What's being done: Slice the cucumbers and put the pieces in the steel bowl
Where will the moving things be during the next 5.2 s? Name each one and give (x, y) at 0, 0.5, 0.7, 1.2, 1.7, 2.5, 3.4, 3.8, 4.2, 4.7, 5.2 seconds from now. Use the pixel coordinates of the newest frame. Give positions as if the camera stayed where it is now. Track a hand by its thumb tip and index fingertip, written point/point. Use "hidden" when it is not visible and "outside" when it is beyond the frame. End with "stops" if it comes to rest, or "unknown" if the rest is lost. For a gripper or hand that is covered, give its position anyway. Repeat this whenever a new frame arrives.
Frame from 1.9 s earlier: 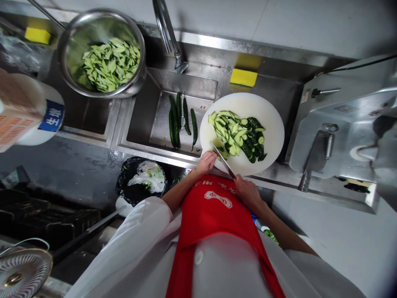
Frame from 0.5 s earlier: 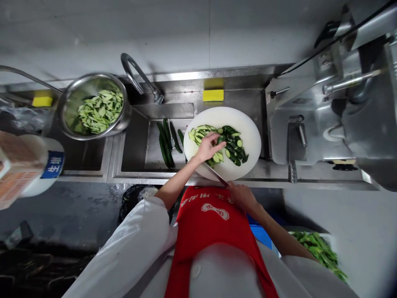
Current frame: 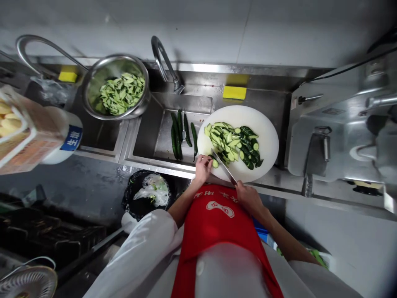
steel kitchen knife: (226, 168) (224, 167) (222, 167) (221, 166) (221, 169) (221, 170) (219, 168) (217, 166) (223, 179) (224, 176) (224, 164)
small stack of cucumber slices: hidden hidden hidden hidden hidden hidden hidden hidden hidden (243, 141) (214, 160)
left hand: (213, 160)/(213, 158) (213, 161)/(216, 160) (213, 162)/(216, 160) (212, 162)/(215, 161) (212, 163)/(215, 162) (210, 165)/(214, 163) (210, 165)/(214, 163) (210, 166)/(213, 165) (239, 145)/(244, 147) (246, 144)/(246, 139) (214, 159)/(210, 157)

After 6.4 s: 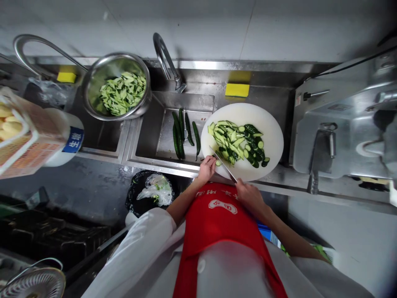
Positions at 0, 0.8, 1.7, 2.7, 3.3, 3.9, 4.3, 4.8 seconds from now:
small stack of cucumber slices: hidden hidden hidden (244, 127) (211, 155) (216, 160) stops
left hand: (215, 162)/(218, 162) (213, 164)/(216, 162) (212, 164)/(216, 162) (241, 135)/(245, 128) (211, 152)/(207, 153) (215, 159)/(217, 160) stops

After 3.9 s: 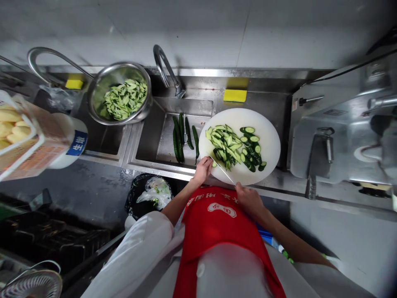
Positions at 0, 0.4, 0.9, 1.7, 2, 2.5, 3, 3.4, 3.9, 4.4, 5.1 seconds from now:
small stack of cucumber slices: hidden hidden hidden hidden hidden hidden hidden (249, 130) (251, 130) (198, 142) (215, 165)
left hand: (213, 162)/(215, 163) (212, 163)/(215, 162) (211, 164)/(214, 162) (210, 164)/(213, 163) (209, 165)/(212, 163) (209, 165)/(212, 164) (208, 166)/(212, 164) (202, 152)/(204, 152) (253, 130)/(251, 130) (204, 140)/(200, 138) (215, 165)/(216, 166)
right hand: (239, 191)/(238, 185) (237, 189)/(236, 185) (235, 188)/(235, 184) (234, 187)/(233, 183) (234, 188)/(233, 184) (234, 188)/(234, 184) (233, 187)/(236, 188) (241, 190)/(242, 190) (233, 191)/(233, 191) (232, 186)/(233, 187) (232, 190)/(234, 186)

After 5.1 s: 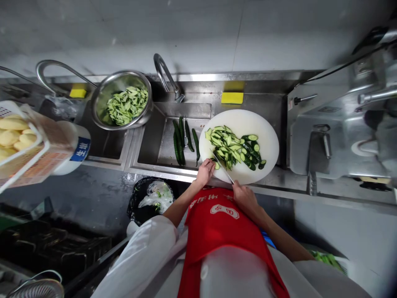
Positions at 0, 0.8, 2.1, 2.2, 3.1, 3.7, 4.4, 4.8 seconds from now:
steel kitchen knife: (223, 167) (224, 170) (222, 170) (222, 171) (223, 170) (225, 176) (226, 167) (228, 170)
small stack of cucumber slices: hidden hidden hidden hidden hidden (247, 138) (204, 165) (219, 165)
left hand: (215, 165)/(217, 166) (215, 166)/(219, 164) (213, 167)/(217, 166) (213, 168)/(217, 166) (212, 168)/(215, 168) (245, 146)/(253, 143) (206, 163)/(204, 163) (218, 165)/(220, 165)
right hand: (233, 189)/(235, 185) (233, 190)/(235, 187) (233, 189)/(235, 189) (234, 189)/(235, 189) (237, 187)/(239, 189) (239, 191)/(239, 190) (239, 185)/(240, 186) (242, 190)/(242, 187)

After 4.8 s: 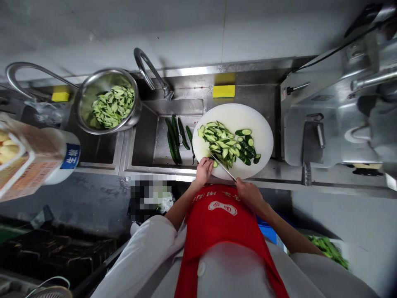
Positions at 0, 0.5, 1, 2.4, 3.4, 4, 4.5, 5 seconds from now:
small stack of cucumber slices: (214, 163) (214, 164) (214, 163) (213, 164) (200, 142) hidden hidden hidden
small stack of cucumber slices: (246, 132) (246, 132) (246, 132) (246, 132) (246, 132) (236, 118) (212, 165) (213, 165)
left hand: (213, 163)/(214, 163) (213, 164)/(215, 163) (212, 164)/(214, 163) (209, 166)/(213, 163) (209, 137)/(211, 136) (239, 120)/(233, 117) (211, 162)/(207, 164) (213, 166)/(216, 166)
right hand: (238, 187)/(238, 184) (239, 192)/(238, 191) (237, 188)/(237, 189) (233, 186)/(235, 187) (240, 192)/(241, 192) (239, 186)/(239, 185) (233, 182)/(235, 183) (236, 191)/(237, 189)

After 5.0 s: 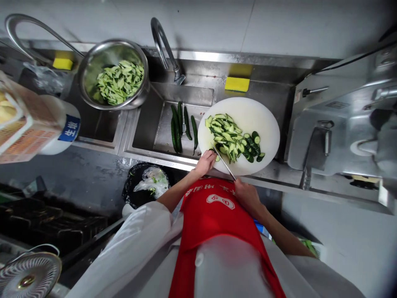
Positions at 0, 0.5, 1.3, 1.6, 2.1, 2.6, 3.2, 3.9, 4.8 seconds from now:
steel kitchen knife: (225, 164) (225, 165) (222, 164) (222, 163) (221, 162) (219, 162) (221, 171) (224, 170) (223, 163)
small stack of cucumber slices: hidden hidden hidden hidden hidden hidden hidden (247, 148) (213, 159)
left hand: (216, 158)/(219, 158) (215, 159)/(219, 158) (213, 159)/(216, 157) (212, 159)/(216, 157) (211, 160)/(215, 158) (211, 160)/(215, 158) (244, 142)/(246, 140) (249, 153)/(249, 151) (211, 156)/(213, 157)

